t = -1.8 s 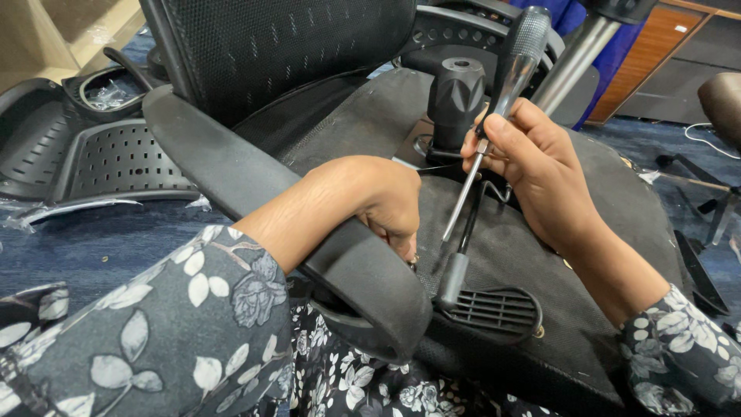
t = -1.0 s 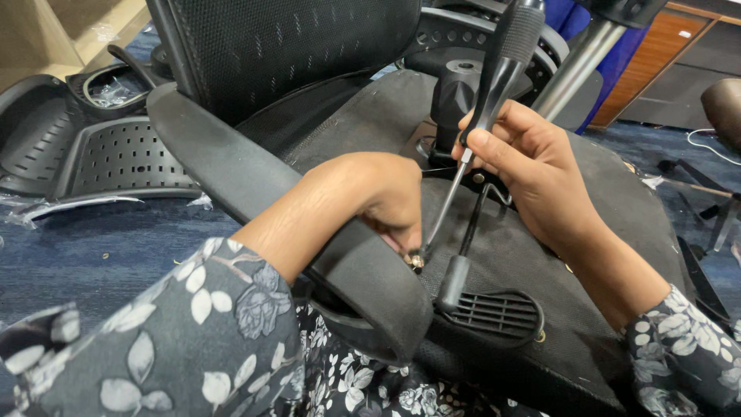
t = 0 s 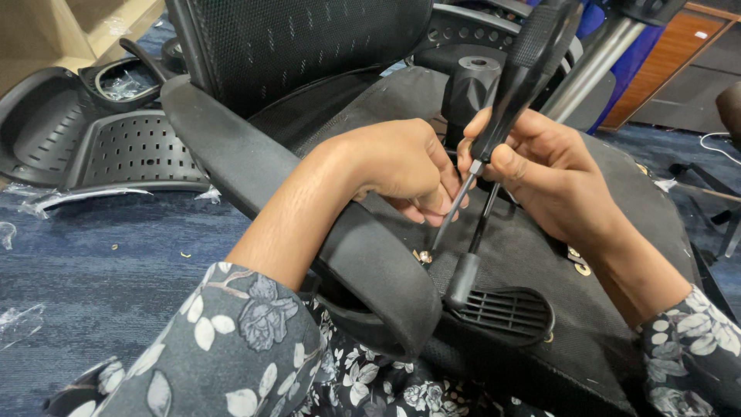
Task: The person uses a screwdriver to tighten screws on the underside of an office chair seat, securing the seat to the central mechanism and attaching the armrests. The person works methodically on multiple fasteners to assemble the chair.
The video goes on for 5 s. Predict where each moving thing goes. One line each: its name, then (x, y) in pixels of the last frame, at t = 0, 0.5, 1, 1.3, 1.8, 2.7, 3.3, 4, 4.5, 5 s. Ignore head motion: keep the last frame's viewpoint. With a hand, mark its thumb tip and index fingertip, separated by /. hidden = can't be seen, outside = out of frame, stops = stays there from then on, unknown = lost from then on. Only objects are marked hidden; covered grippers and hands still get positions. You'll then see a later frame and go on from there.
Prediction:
black-handled screwdriver: (492, 130) (489, 133) (487, 129) (489, 131) (476, 131) (481, 133) (486, 133) (479, 136) (477, 134) (470, 133)
left hand: (440, 208)/(455, 207) (438, 222)/(450, 215) (442, 225)/(450, 217) (450, 227)/(448, 215) (447, 220)/(445, 204) (450, 218)/(439, 198) (443, 224)/(440, 203) (428, 216)/(431, 199) (428, 214)/(437, 200) (445, 227)/(444, 215)
right hand: (499, 151)/(469, 134) (485, 165)/(467, 136) (495, 159)/(460, 120) (483, 166)/(472, 134) (494, 158)/(457, 109) (492, 154)/(448, 112) (478, 166)/(468, 136) (486, 146)/(433, 137) (476, 159)/(455, 141) (460, 162)/(451, 137)

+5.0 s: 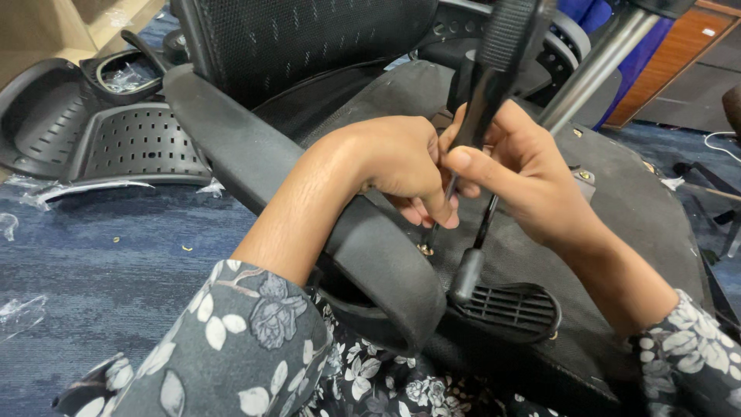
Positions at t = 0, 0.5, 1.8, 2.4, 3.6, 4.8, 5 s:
black-handled screwdriver: (472, 127) (471, 132) (493, 142) (483, 134) (468, 122) (448, 119) (449, 122)
left hand: (446, 223)/(445, 211) (447, 224)/(444, 209) (442, 221)/(438, 213) (438, 228)/(436, 214) (446, 193)/(443, 172) (468, 74)/(459, 58) (473, 87)/(466, 68)
right hand: (462, 156)/(453, 131) (482, 155)/(446, 113) (468, 172)/(447, 150) (480, 164)/(461, 137) (463, 138)/(450, 107) (456, 141)/(433, 107) (460, 148)/(439, 111)

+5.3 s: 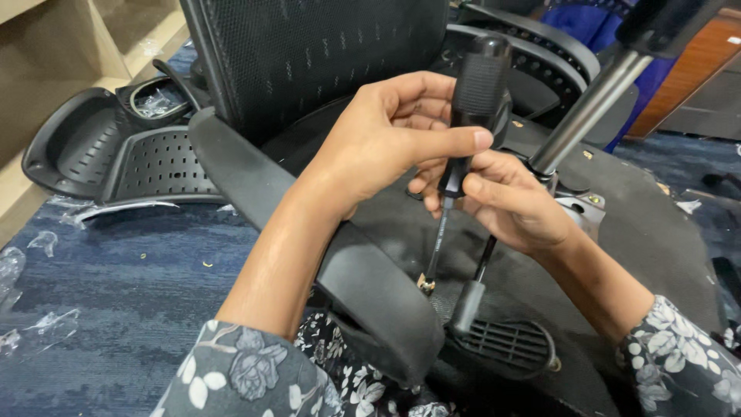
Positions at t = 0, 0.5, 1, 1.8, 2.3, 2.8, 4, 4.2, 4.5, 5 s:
black-handled screwdriver: (460, 162) (462, 174) (461, 175) (473, 175) (477, 167) (472, 162) (470, 184) (470, 185) (467, 179) (466, 180)
small brass screw: (427, 284) (430, 283) (426, 283) (432, 281) (439, 276) (432, 270) (437, 286) stops
left hand: (477, 138)/(474, 104) (493, 163)/(480, 122) (474, 158)/(479, 125) (483, 166)/(489, 124) (516, 161)/(487, 122) (491, 157)/(471, 116) (505, 180)/(482, 141) (494, 171)/(484, 149) (483, 167)/(494, 137) (490, 164)/(479, 128)
right hand: (474, 183)/(430, 170) (465, 208)/(431, 182) (474, 199)/(432, 189) (483, 212)/(432, 191) (478, 212)/(440, 146) (466, 222)/(430, 177) (477, 215)/(426, 181) (476, 219)/(426, 179) (481, 203)/(427, 173) (465, 220)/(426, 183)

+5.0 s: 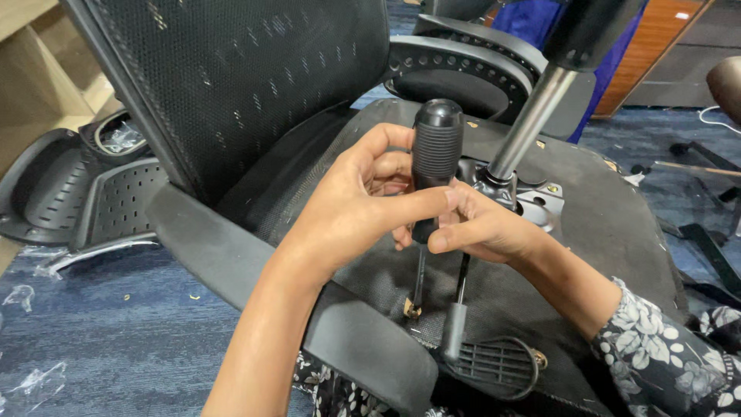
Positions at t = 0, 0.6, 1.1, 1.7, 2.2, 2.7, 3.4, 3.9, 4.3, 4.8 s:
black-handled screwdriver: (428, 206) (420, 207) (429, 210) (420, 209) (422, 210) (421, 212) (419, 213) (418, 218) (421, 219) (413, 211)
left hand: (447, 196)/(434, 154) (449, 186)/(443, 159) (447, 180)/(432, 137) (450, 171)/(439, 134) (440, 162)/(438, 147) (416, 145)/(440, 157) (407, 148)/(434, 135) (447, 183)/(450, 156) (446, 198)/(438, 169) (440, 189)/(441, 149)
right hand: (432, 246)/(391, 209) (433, 228)/(395, 197) (437, 247)/(406, 232) (437, 237)/(397, 214) (439, 237)/(401, 229) (447, 240)/(400, 238) (436, 248)/(395, 241) (436, 247)/(394, 236) (429, 267)/(402, 240) (422, 256)/(388, 226)

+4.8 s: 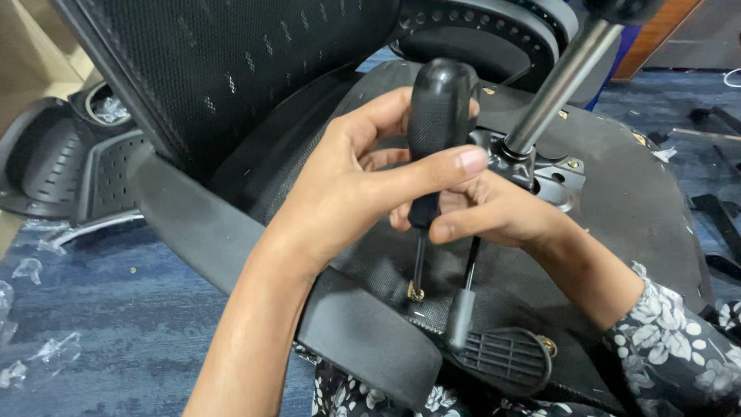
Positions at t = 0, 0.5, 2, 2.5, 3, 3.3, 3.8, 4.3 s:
left hand: (463, 162)/(464, 118) (451, 162)/(466, 122) (469, 168)/(460, 105) (464, 172)/(461, 129) (441, 173)/(458, 100) (474, 170)/(463, 110) (453, 156)/(474, 91) (470, 152)/(467, 92)
right hand: (436, 237)/(399, 204) (433, 234)/(397, 196) (436, 236)/(399, 200) (439, 230)/(408, 204) (452, 233)/(401, 214) (433, 231)/(398, 188) (448, 234)/(400, 215) (443, 247)/(418, 218)

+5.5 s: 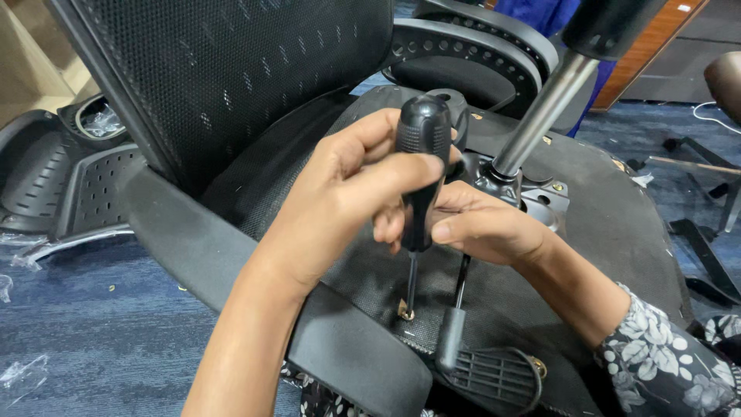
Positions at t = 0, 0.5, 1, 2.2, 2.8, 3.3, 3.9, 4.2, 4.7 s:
left hand: (429, 161)/(439, 156) (445, 175)/(433, 147) (441, 179)/(429, 134) (437, 192)/(434, 110) (439, 189)/(429, 122) (448, 194)/(444, 151) (446, 197)/(445, 147) (449, 191)/(448, 162) (448, 188)/(445, 144)
right hand: (445, 235)/(393, 227) (424, 258)/(392, 225) (415, 254)/(381, 218) (427, 258)/(387, 223) (412, 255)/(381, 205) (422, 238)/(389, 207) (419, 246)/(386, 194) (423, 248)/(387, 201) (417, 249)/(387, 204)

